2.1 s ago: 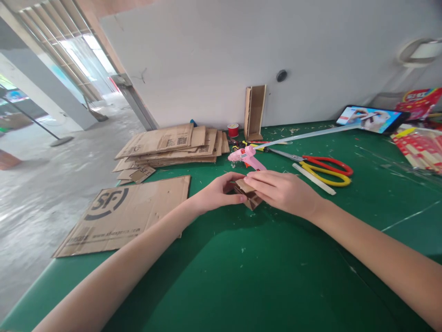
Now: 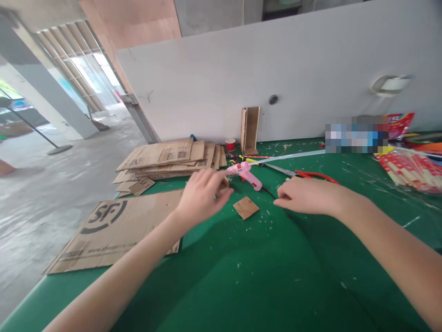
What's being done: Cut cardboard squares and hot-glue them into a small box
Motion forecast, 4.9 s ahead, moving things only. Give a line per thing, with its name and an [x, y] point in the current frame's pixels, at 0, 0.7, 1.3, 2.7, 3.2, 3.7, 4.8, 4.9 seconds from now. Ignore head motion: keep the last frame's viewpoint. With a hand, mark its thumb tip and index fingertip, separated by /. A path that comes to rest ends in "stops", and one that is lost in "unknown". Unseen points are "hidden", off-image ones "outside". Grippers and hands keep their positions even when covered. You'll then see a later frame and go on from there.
small cardboard square: [246, 207] [247, 203] [249, 216] [234, 210] [244, 226] stops
white pen: [303, 196] [303, 197] [294, 193] [292, 193] [292, 193] [298, 197] [263, 246] [270, 233]
left hand: [230, 190]/[229, 176] [247, 206]/[249, 205] [246, 227]/[250, 207] [225, 218]/[232, 202] outside/[329, 292] [298, 309]/[315, 305] [253, 247]/[247, 250] [245, 239]/[239, 241]
right hand: [276, 200]/[292, 208] [296, 193]/[299, 193] [289, 192]/[287, 191] [300, 330]/[274, 282] [315, 216]/[301, 210] [311, 205]/[306, 204] [261, 248]/[280, 254] [268, 244]/[267, 238]

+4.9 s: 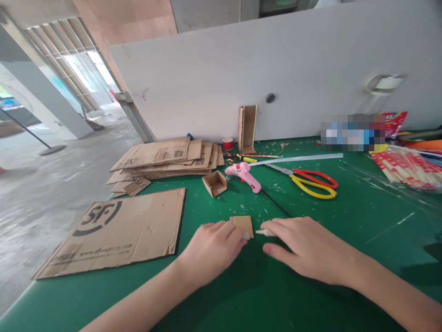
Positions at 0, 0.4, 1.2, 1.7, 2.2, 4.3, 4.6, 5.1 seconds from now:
white pen: [268, 232] [290, 198] [264, 217] [263, 218] [264, 219] [223, 197] [224, 194] [224, 194]
thin wire: [390, 228] [390, 228] [390, 228] [390, 228] [390, 228] [390, 228] [390, 228] [417, 217]
left hand: [243, 239]/[238, 242] [220, 233]/[228, 232] [241, 237]/[235, 223] [241, 238]/[232, 227] [241, 238]/[233, 225] [212, 204]/[209, 206] [218, 209]/[214, 208] [221, 211]/[217, 206]
right hand: [266, 243]/[266, 238] [292, 208]/[272, 205] [243, 219]/[251, 223] stops

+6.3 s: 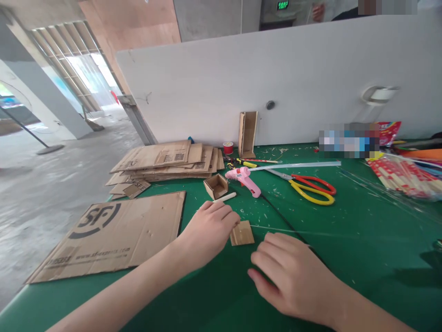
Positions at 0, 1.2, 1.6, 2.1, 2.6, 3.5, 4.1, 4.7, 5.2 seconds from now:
small cardboard square: [242, 233] [242, 233] [242, 233] [241, 232] [237, 214] [238, 221] stops
thin wire: [290, 231] [285, 274] [298, 288] hidden hidden hidden hidden hidden hidden
left hand: [232, 223]/[234, 227] [232, 219]/[237, 222] [242, 225]/[246, 227] [242, 244]/[235, 215] [232, 221]/[233, 208] [237, 220]/[235, 222] stops
right hand: [255, 261]/[254, 262] [268, 242]/[249, 244] [251, 222]/[250, 236] [248, 208]/[248, 215] [250, 217]/[249, 221] [248, 222]/[247, 227] stops

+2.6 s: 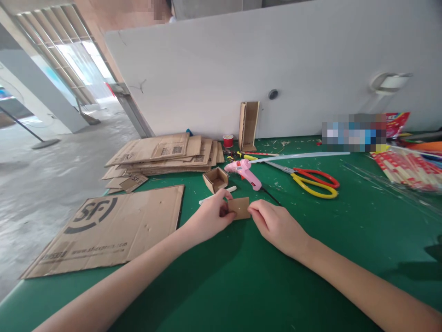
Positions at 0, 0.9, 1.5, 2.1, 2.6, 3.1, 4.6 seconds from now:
left hand: [233, 215]/[234, 202] [239, 214]/[237, 217] stops
right hand: [252, 211]/[251, 215] [250, 216]/[249, 221] [250, 216]/[249, 221] [250, 216]/[250, 222] stops

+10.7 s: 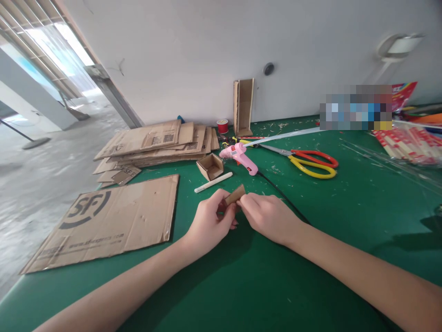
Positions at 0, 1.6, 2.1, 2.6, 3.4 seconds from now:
small cardboard square: [235, 196] [235, 205] stops
red thread spool: [222, 125] [222, 125] [222, 125] [226, 123] [189, 82]
left hand: [237, 205]/[234, 205] [208, 163]/[208, 164] [218, 127]/[219, 111] [229, 129]/[227, 125] [193, 100]/[190, 71]

